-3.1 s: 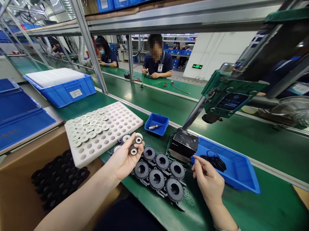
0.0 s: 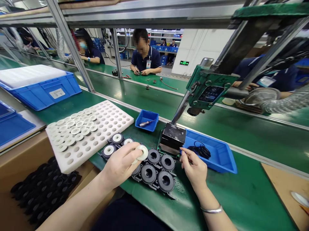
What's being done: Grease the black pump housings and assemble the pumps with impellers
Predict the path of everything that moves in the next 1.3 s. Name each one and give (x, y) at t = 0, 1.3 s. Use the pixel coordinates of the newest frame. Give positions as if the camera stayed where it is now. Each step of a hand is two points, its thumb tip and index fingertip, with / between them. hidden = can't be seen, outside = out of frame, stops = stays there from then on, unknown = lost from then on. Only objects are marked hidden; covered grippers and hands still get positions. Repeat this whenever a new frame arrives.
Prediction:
pair of white impellers with dark rotors: (140, 153) (134, 143)
left hand: (138, 157)/(143, 153) (138, 139)/(134, 139)

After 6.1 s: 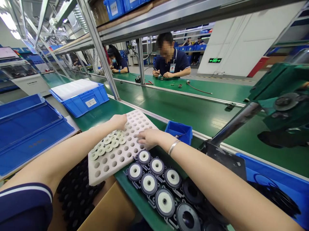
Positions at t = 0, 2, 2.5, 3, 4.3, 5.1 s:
pair of white impellers with dark rotors: hidden (95, 168) (133, 184) (154, 180) (183, 210) (183, 211)
left hand: (126, 126)/(126, 122) (101, 154)/(101, 157) (136, 159)/(137, 169) (150, 167)/(153, 168) (167, 190)/(181, 192) (188, 226)/(185, 186)
right hand: (138, 141)/(135, 136) (145, 144)/(142, 137) unknown

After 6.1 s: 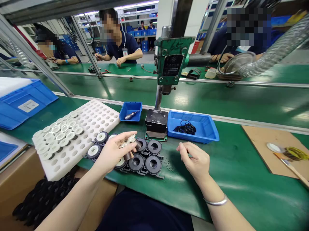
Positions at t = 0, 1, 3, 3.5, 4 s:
pair of white impellers with dark rotors: (128, 146) (135, 151) (138, 155) stops
pair of white impellers with dark rotors: hidden hidden hidden (61, 100) (102, 124)
left hand: (137, 143)/(137, 133) (144, 148)/(145, 145) (78, 111)/(76, 112) (70, 95)/(67, 99) (107, 120)/(109, 114)

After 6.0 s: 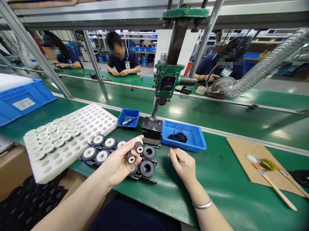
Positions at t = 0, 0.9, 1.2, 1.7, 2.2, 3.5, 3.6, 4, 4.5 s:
pair of white impellers with dark rotors: (135, 152) (173, 192) (172, 185) (142, 147) (147, 160) (145, 158) stops
white foam tray with holes: (69, 138) (69, 138) (69, 138) (69, 138) (69, 138) (73, 130) (72, 129) (67, 128) (53, 120)
left hand: (135, 141)/(140, 136) (174, 166)/(178, 165) (174, 169)/(183, 166) (154, 149)/(151, 140) (155, 157)/(159, 152) (94, 133)/(98, 128) (90, 137)/(97, 131) (85, 145)/(92, 135) (72, 151)/(83, 127)
right hand: (171, 151)/(169, 158) (172, 152)/(171, 161) (173, 152)/(173, 163) (172, 152)/(174, 164) (171, 152)/(172, 163) (169, 150)/(169, 154) (171, 147)/(173, 153) (126, 123)/(125, 119) (124, 125)/(125, 121)

